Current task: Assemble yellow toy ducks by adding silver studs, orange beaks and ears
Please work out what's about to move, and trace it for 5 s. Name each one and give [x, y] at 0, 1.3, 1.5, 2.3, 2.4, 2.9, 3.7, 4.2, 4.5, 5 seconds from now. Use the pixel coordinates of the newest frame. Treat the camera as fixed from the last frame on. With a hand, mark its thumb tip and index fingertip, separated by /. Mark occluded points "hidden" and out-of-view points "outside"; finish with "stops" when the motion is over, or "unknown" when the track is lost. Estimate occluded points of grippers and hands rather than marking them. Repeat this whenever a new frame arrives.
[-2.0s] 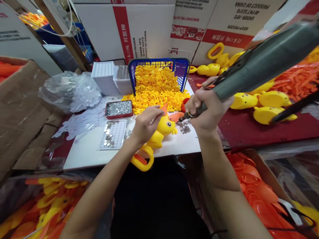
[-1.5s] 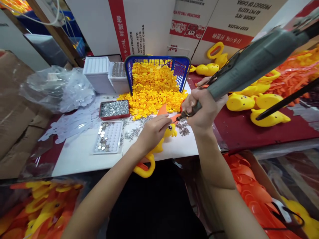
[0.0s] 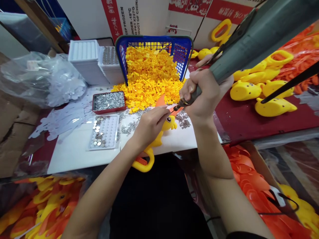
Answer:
grey-green electric screwdriver: [247, 48] [240, 55] [243, 55] [242, 54] [239, 55] [237, 56] [227, 54] [226, 43] [241, 37] [311, 26]
right hand: [193, 60]/[200, 68] [196, 60]/[204, 68] [195, 64]/[204, 69] [198, 61]/[204, 70] [196, 61]/[201, 71] [195, 64]/[203, 69] [183, 72]/[194, 71] [174, 65]/[185, 73] [184, 68]/[193, 68] [222, 53]/[226, 62]

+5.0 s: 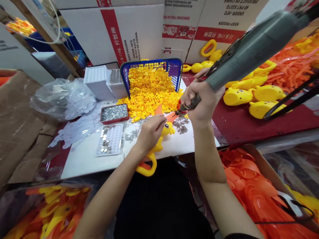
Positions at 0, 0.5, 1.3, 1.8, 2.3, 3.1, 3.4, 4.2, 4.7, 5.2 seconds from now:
grey-green electric screwdriver: [239, 60] [236, 67] [246, 76] [246, 70] [216, 68] [197, 67] [177, 63] [250, 74] [244, 84] [240, 87]
yellow toy duck with orange beak and loop handle: [158, 143] [159, 144] [158, 144] [159, 143] [158, 132] [155, 135] [154, 134] [156, 133] [157, 138] [157, 138]
left hand: [164, 122]/[167, 122] [166, 122]/[170, 124] [166, 121]/[169, 121] [166, 124]/[169, 127] [172, 130]/[175, 130] [167, 127]/[171, 129] [166, 128]/[170, 128] [166, 127]/[169, 129] [167, 126]/[168, 123] [167, 127]/[169, 122]
right hand: [192, 76]/[199, 81] [191, 81]/[199, 83] [196, 80]/[202, 90] [197, 80]/[208, 86] [175, 86]/[182, 84] [162, 88]/[168, 86] [153, 91]/[156, 86] [197, 92]/[207, 86] [188, 100]/[199, 93] [186, 103]/[196, 101]

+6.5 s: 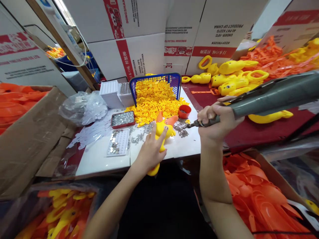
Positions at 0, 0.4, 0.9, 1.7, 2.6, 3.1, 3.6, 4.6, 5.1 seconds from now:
grey-green electric screwdriver: [264, 101] [260, 108] [238, 100] [214, 96] [201, 93] [219, 90] [226, 94] [239, 105] [239, 108]
yellow toy duck with orange beak and loop handle: [160, 139] [164, 146] [160, 139] [155, 136] [155, 137] [152, 142] [154, 138] stops
left hand: [163, 150]/[167, 130] [161, 150]/[162, 130] [168, 141]/[157, 124] [165, 142]/[162, 125] [165, 142]/[162, 125] [153, 134]/[148, 126] [139, 138]/[144, 135] [172, 145]/[175, 139] [173, 147]/[177, 139]
right hand: [216, 100]/[223, 104] [214, 112]/[223, 107] [197, 105]/[203, 107] [182, 105]/[188, 106] [174, 110]/[177, 106] [186, 101]/[193, 99] [189, 107]/[194, 103] [199, 113]/[206, 109] [199, 114]/[209, 111]

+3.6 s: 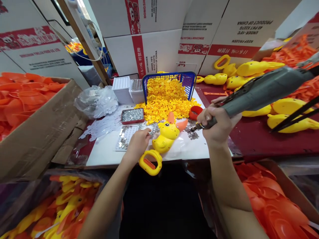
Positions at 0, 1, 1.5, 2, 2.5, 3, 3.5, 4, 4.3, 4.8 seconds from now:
grey-green electric screwdriver: [257, 97] [282, 110] [284, 113] [273, 113] [276, 114] [274, 114] [260, 115] [256, 111] [259, 90] [239, 85]
yellow toy duck with orange beak and loop handle: [162, 141] [162, 141] [162, 141] [162, 141] [162, 141] [162, 141] [162, 141] [162, 141] [166, 142] [168, 142]
left hand: [148, 136]/[152, 133] [184, 147]/[188, 141] [185, 149]/[190, 140] [182, 148]/[190, 137] [186, 147]/[188, 138] [185, 145]/[188, 140] [184, 146]/[187, 140] [155, 124]/[157, 126] [165, 121]/[161, 130] [167, 123]/[162, 132]
right hand: [208, 108]/[215, 105] [225, 116]/[234, 112] [226, 117]/[237, 115] [222, 118]/[234, 114] [224, 118]/[234, 115] [226, 120]/[237, 115] [221, 118]/[232, 117] [216, 113]/[227, 112] [208, 102]/[219, 103] [199, 100]/[207, 97]

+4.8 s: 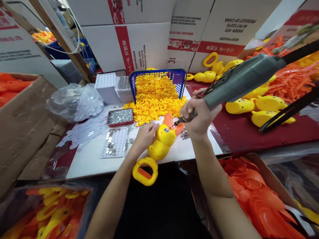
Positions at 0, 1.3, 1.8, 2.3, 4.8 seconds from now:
grey-green electric screwdriver: [234, 85] hidden [248, 102] stops
yellow toy duck with orange beak and loop handle: [159, 147] [156, 163] [126, 156] [132, 165] [81, 213]
left hand: [158, 124]/[153, 134] [149, 135]/[148, 148] [103, 155]/[116, 155] [100, 187]/[114, 175] unknown

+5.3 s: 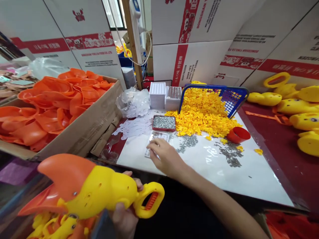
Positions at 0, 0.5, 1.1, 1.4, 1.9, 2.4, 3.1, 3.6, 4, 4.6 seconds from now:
yellow toy duck with orange beak and loop handle: [100, 191] [128, 188] [181, 167] [195, 165] [196, 164] [195, 166] [197, 167] [197, 166] [198, 166] [201, 170]
thin white plastic strip with round end: hidden hidden [216, 124] [224, 141] [238, 169] [247, 188] [247, 190] [234, 187] [242, 182] [249, 197]
left hand: [118, 200]/[124, 175] [134, 201]/[142, 182] [194, 180]/[181, 165] [207, 172]/[192, 157] [209, 171]/[193, 156] [208, 175]/[193, 159] [210, 177]/[193, 160] [212, 177]/[195, 158] [213, 179]/[196, 159] [212, 183]/[197, 161]
right hand: [149, 151]/[145, 151] [137, 134]/[137, 138] [204, 131]/[207, 137] [218, 161]/[216, 163] [223, 162]/[217, 158] [224, 167]/[224, 160] [225, 171]/[224, 163] [220, 169]/[216, 160] [221, 166]/[219, 164] [237, 172]/[227, 169]

